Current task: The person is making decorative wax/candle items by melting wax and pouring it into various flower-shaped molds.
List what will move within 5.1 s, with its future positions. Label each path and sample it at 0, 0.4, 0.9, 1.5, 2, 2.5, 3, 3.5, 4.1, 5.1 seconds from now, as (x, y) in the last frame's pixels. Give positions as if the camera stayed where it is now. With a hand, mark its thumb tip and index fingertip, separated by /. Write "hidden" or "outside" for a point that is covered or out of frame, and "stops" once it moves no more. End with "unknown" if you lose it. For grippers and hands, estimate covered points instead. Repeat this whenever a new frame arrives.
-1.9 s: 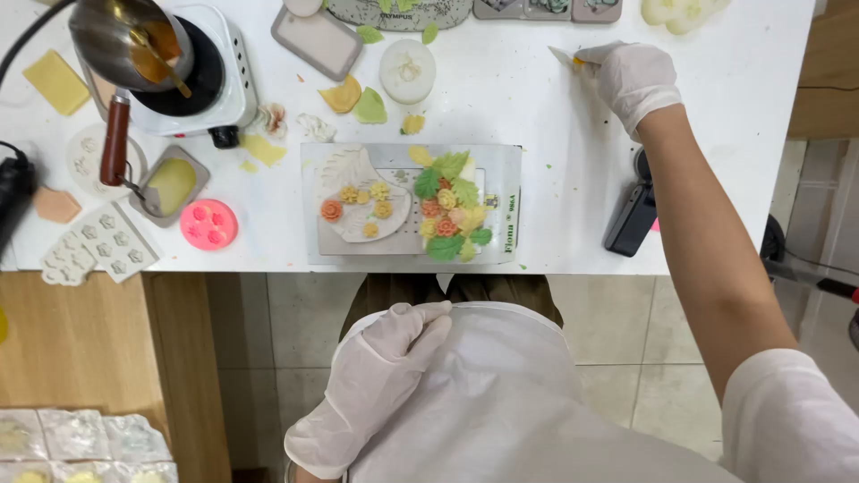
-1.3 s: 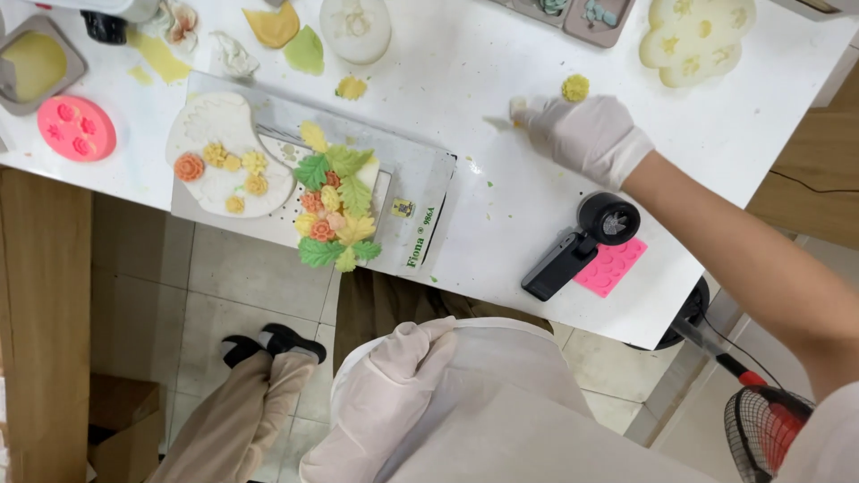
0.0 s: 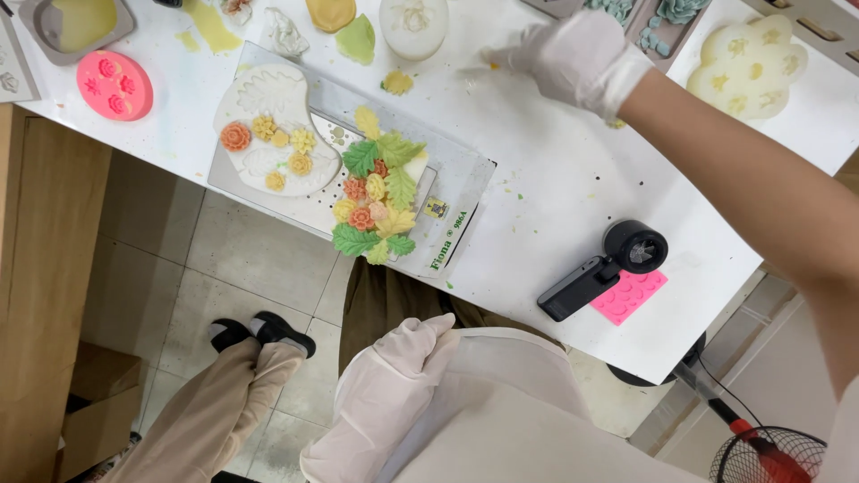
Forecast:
yellow-handled craft knife: (493, 66) (473, 125) (464, 120) (536, 184) (578, 169) (595, 162) (549, 195) (621, 214) (571, 220) (511, 213)
bunch of green wax crumbs: hidden hidden hidden (518, 199) (526, 201) (526, 201) (526, 201) (526, 201) (526, 201) (498, 215)
left hand: (447, 346)/(445, 326) (449, 343)/(446, 323) (446, 345)/(444, 323) (457, 352)/(452, 332) (458, 348)/(454, 327) (465, 351)/(460, 332) (467, 351)/(461, 330) (475, 352)/(472, 329) (435, 332)/(437, 314) (474, 331)/(467, 319)
right hand: (528, 69)/(490, 65) (511, 91)/(475, 104) (497, 92)/(472, 101) (574, 173)/(539, 168) (600, 171)/(601, 161) (620, 175)/(617, 147) (576, 209)/(574, 196) (630, 244)/(640, 218) (580, 242)/(574, 223) (538, 215)/(525, 197)

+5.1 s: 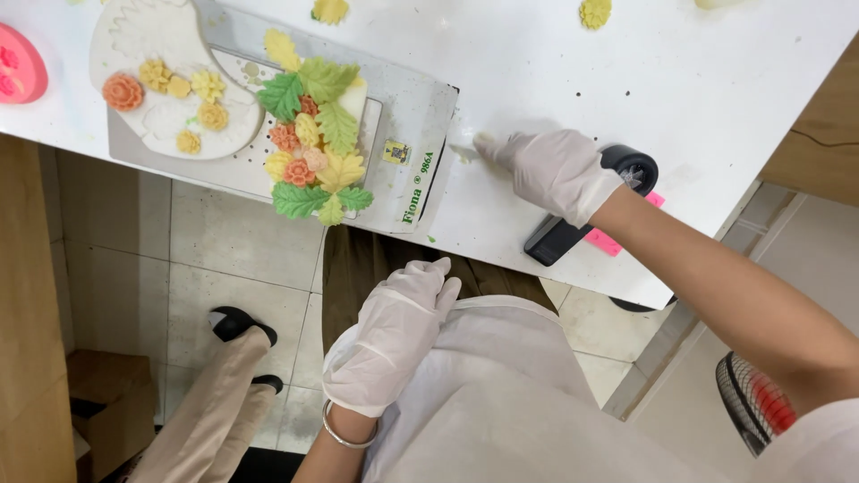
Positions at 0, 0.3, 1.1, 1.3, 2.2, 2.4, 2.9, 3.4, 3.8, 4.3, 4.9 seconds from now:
yellow-handled craft knife: (476, 152) (482, 139) (555, 137) (512, 189) (495, 213) (516, 170) (515, 157) (511, 218) (575, 179) (531, 244) (495, 269)
bunch of green wax crumbs: (463, 156) (472, 156) (505, 170) (492, 177) (490, 168) (490, 168) (490, 168) (496, 193) (479, 229) (484, 227) (465, 229)
left hand: (452, 284)/(443, 272) (459, 297)/(450, 281) (416, 317)/(407, 297) (395, 330)/(389, 310) (338, 379)/(335, 357) (356, 382)/(352, 360) (446, 346)/(465, 344) (473, 231)/(511, 240) (470, 229)/(506, 240) (473, 225)/(510, 232) (456, 230)/(489, 238)
right hand: (506, 149)/(489, 131) (515, 137)/(489, 120) (579, 156)/(573, 127) (548, 206)/(532, 170) (528, 234)/(510, 197) (534, 189)/(525, 167) (544, 164)/(513, 145) (543, 217)/(514, 199) (596, 203)/(580, 172) (568, 264)/(533, 236) (538, 293)/(496, 259)

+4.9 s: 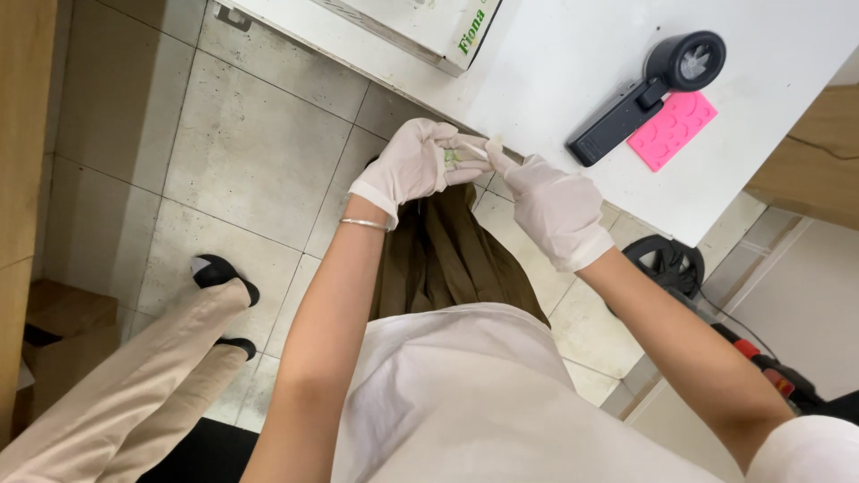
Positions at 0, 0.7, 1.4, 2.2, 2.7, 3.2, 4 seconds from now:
yellow-handled craft knife: (486, 154) (254, 142) outside outside outside outside outside
bunch of green wax crumbs: (452, 158) (268, 151) outside hidden hidden hidden hidden
left hand: (449, 129)/(479, 145) (187, 113)/(202, 124) outside outside unknown
right hand: (526, 184)/(488, 142) (320, 171)/(203, 100) outside outside outside outside outside

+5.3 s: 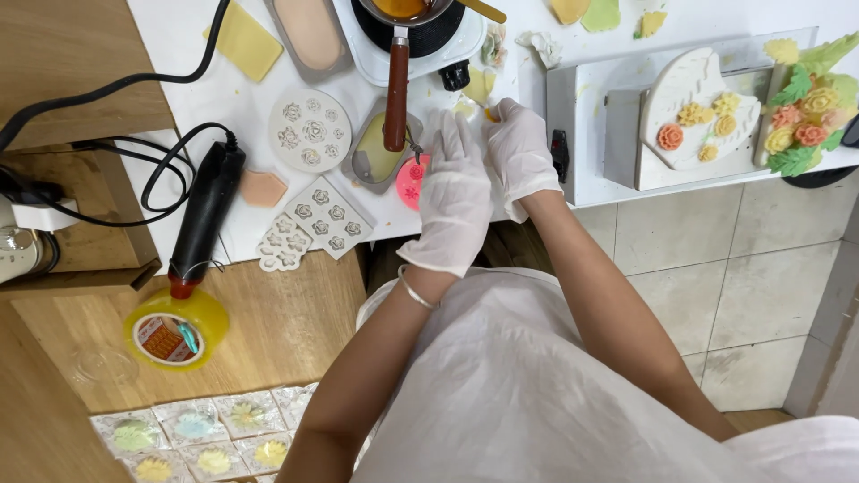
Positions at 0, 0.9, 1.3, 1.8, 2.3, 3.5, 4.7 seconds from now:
yellow-handled craft knife: (490, 114) (479, 113) (500, 180) (474, 232) (530, 219) (502, 137) (481, 147)
large pale yellow wax flake: (478, 86) (475, 87) (498, 152) (468, 168) (204, 39) (246, 50) (246, 50)
small pale yellow wax flake: (463, 109) (463, 109) (463, 109) (463, 109) (463, 109) (463, 109) (458, 126)
left hand: (466, 175)/(456, 122) (466, 139)/(463, 81) (490, 201)/(478, 138) (449, 180)/(449, 155) (198, 47)/(197, 25) (238, 79)/(222, 67) (464, 158)/(458, 137)
right hand: (490, 122)/(491, 115) (477, 122)/(479, 121) (504, 195)/(502, 184) (482, 250)/(481, 216) (535, 241)/(541, 205) (506, 146)/(507, 131) (484, 160)/(481, 143)

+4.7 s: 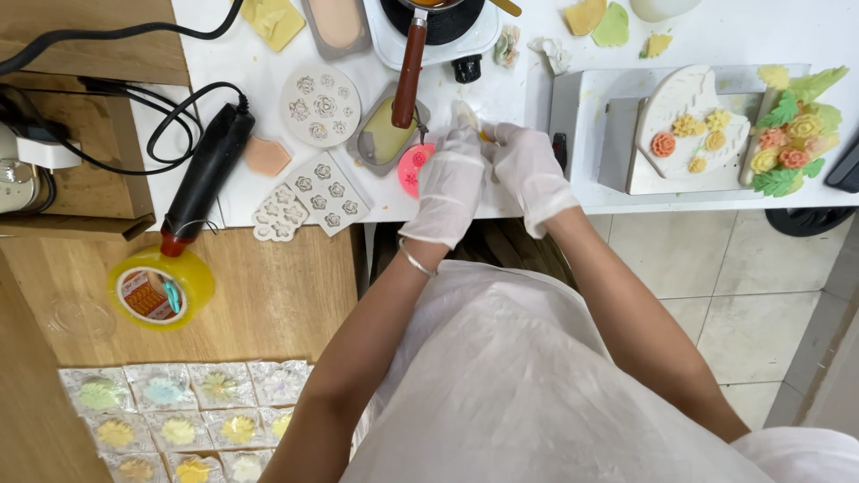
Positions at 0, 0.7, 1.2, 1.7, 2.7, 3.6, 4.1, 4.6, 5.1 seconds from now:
yellow-handled craft knife: (485, 136) outside (388, 55) (490, 135) (478, 151) stops
steel saucepan with wooden handle: (429, 4) (429, 4) (429, 4) (429, 4) outside (384, 71) (285, 146) (220, 210) (230, 202)
long gold spoon: (505, 5) (505, 5) (505, 5) (505, 5) outside (463, 58) (414, 66) (424, 66) (422, 68)
left hand: (467, 148)/(463, 127) outside unknown
right hand: (486, 149)/(484, 134) outside outside (496, 149)/(503, 148) outside (529, 20)/(509, 34) (463, 25)/(450, 41) (457, 30)/(446, 50) (456, 32)/(446, 50)

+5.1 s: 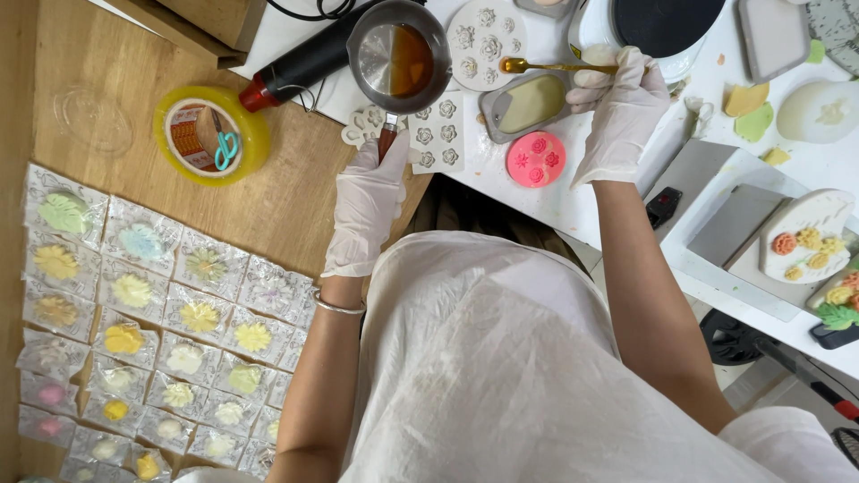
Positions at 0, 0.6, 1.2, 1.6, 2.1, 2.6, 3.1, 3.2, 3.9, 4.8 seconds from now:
steel saucepan with wooden handle: (400, 56) (450, 49) (458, 63) (427, 52) (422, 57) (459, 50) (465, 41) (458, 38) (425, 45) (453, 52)
long gold spoon: (564, 67) (561, 50) (506, 88) (557, 58) (573, 46) (512, 71) (535, 59) (545, 52) (576, 44) (521, 68)
left hand: (399, 139)/(413, 155) (442, 132)/(442, 149) (432, 160)/(444, 141) (413, 134)/(431, 140) (402, 135)/(425, 141) (448, 133)/(449, 142) (456, 122)/(445, 138) (448, 124)/(439, 135) (404, 120)/(426, 136) (446, 140)/(426, 141)
right hand: (637, 49)/(613, 60) (667, 32)/(635, 40) (582, 63)/(554, 72) (639, 44)/(611, 53) (636, 33)/(611, 44) (595, 49)/(561, 54) (618, 43)/(588, 51) (634, 37)/(606, 46) (635, 30)/(609, 39) (575, 52)/(548, 53)

